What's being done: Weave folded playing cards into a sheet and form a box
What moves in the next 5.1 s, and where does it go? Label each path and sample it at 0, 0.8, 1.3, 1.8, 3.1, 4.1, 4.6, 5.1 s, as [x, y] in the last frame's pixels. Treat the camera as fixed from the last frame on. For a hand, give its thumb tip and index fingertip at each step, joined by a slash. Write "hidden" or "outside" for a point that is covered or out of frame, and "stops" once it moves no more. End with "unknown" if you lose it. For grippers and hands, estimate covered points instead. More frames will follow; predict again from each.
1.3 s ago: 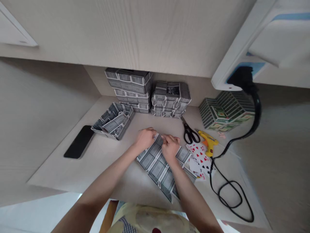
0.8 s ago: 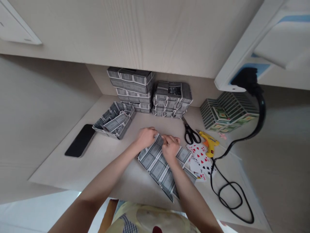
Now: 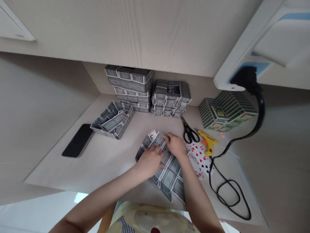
left hand: [165, 165]/[164, 155] [164, 177]/[166, 156] [149, 135]/[149, 135] [151, 136]/[150, 138] [152, 134]/[154, 136] [153, 136]/[154, 136] [151, 138]/[153, 137] [151, 138]/[153, 137]
right hand: [164, 137]/[167, 139] [162, 134]/[165, 137] [162, 136]/[161, 135] [162, 137]/[159, 137] [161, 136]/[157, 136] stops

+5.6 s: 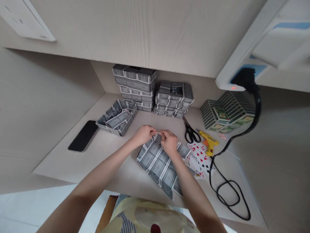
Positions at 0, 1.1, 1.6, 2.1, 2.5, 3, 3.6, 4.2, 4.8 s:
left hand: [156, 133]/[157, 135] [154, 137]/[155, 138] [154, 140]/[157, 140] [155, 140]/[156, 140] [154, 139]/[158, 140] [154, 144]/[155, 138] [154, 143]/[158, 140] [155, 140]/[161, 135] [156, 141]/[160, 135]
right hand: [162, 134]/[159, 134] [162, 141]/[160, 137] [162, 139]/[162, 139] [162, 137]/[161, 135] [163, 139]/[162, 138] [164, 141]/[160, 137] [162, 140]/[159, 139] [168, 145]/[168, 146] [164, 144]/[162, 142]

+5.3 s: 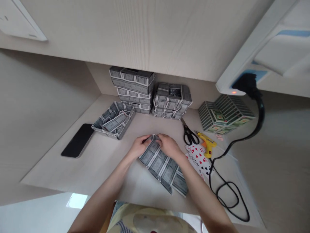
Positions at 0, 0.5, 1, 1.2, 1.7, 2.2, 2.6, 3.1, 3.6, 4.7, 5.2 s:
grey woven playing-card sheet: [163, 165] [157, 155] [157, 154] [156, 154] [160, 152] [155, 157] [153, 157] [153, 158] [159, 144] [164, 135] [165, 134]
left hand: [152, 141]/[155, 137] [144, 133]/[147, 132] [139, 131]/[145, 129] [147, 136]/[148, 135] [142, 142]/[143, 141] [158, 143]/[160, 132] [154, 147]/[162, 134] [153, 138]/[157, 130] [151, 174]/[157, 154] [150, 154]/[149, 148] [151, 151]/[151, 147]
right hand: [159, 142]/[156, 139] [166, 140]/[160, 138] [174, 134]/[167, 135] [170, 134]/[163, 137] [188, 134]/[183, 131] [180, 143]/[173, 145] [165, 139]/[161, 141] [186, 147]/[182, 143] [170, 153]/[167, 152] [160, 148]/[158, 145] [157, 145]/[156, 144]

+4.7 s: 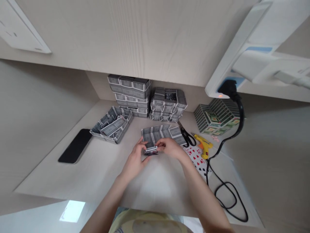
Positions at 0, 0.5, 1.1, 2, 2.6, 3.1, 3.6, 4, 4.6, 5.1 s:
right hand: [158, 150]/[156, 147] [155, 147]/[154, 147] [157, 149]/[155, 149] [153, 148]/[151, 148] [154, 150]/[152, 153] [153, 150]/[152, 149] [153, 149]/[153, 149] [153, 150]/[153, 150] [155, 149]/[154, 150] [150, 151]/[151, 150]

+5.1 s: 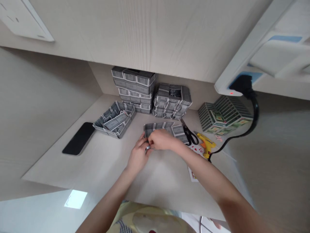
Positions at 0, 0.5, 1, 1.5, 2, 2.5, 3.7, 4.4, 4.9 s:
grey woven playing-card sheet: [165, 133] [164, 133] [163, 134] [162, 134] [157, 136] [154, 139] [150, 147] stops
red hearts playing card: [199, 156] [199, 156] [199, 156] [199, 156] [199, 156] hidden [174, 141] [172, 141] [170, 140]
left hand: [151, 148]/[153, 147] [150, 148]/[152, 148] [151, 153]/[146, 135] [152, 149]/[143, 134] [145, 146]/[143, 138] [141, 150]/[139, 151] [161, 137]/[161, 138] stops
right hand: [152, 147]/[152, 147] [160, 149]/[155, 146] [165, 148]/[164, 146] [160, 149]/[160, 148] [163, 150]/[160, 150] [193, 154]/[198, 149] [174, 142]/[173, 142] [173, 142]/[172, 144] [172, 141]/[171, 145]

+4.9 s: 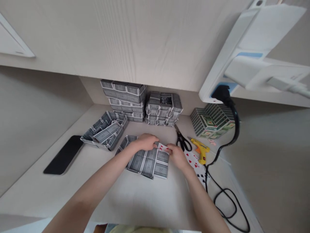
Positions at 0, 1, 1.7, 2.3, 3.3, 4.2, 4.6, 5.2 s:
left hand: [157, 147]/[156, 146] [158, 149]/[156, 145] [159, 149]/[156, 146] [155, 148]/[157, 146] [148, 143]/[152, 143] [147, 142]/[152, 143] stops
right hand: [167, 149]/[166, 154] [167, 149]/[166, 153] [166, 149]/[165, 152] [165, 147]/[166, 152] [164, 146]/[163, 150] [167, 146]/[166, 149] [164, 146]/[164, 147] [161, 147]/[162, 151]

